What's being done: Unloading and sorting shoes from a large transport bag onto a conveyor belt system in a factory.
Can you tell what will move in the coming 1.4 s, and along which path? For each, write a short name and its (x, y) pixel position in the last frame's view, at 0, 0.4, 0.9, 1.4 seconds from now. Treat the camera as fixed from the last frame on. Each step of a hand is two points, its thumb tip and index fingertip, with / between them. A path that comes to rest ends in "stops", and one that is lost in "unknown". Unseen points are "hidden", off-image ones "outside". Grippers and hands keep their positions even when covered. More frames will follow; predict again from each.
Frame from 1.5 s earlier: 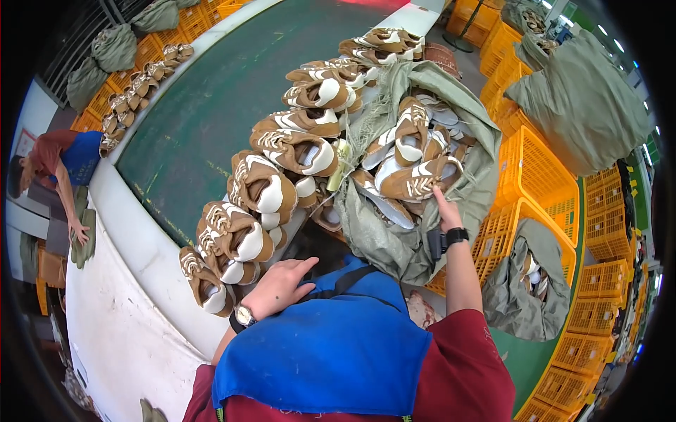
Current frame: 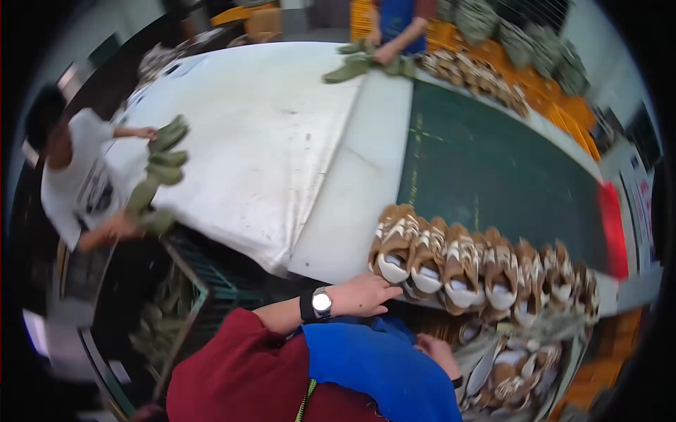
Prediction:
left hand: (383, 309)/(400, 290) (357, 307)/(359, 285) (357, 302)/(359, 283) (248, 199)/(234, 174)
right hand: (416, 347)/(418, 338) (423, 325)/(419, 314) (421, 322)/(420, 312) (400, 316)/(404, 306)

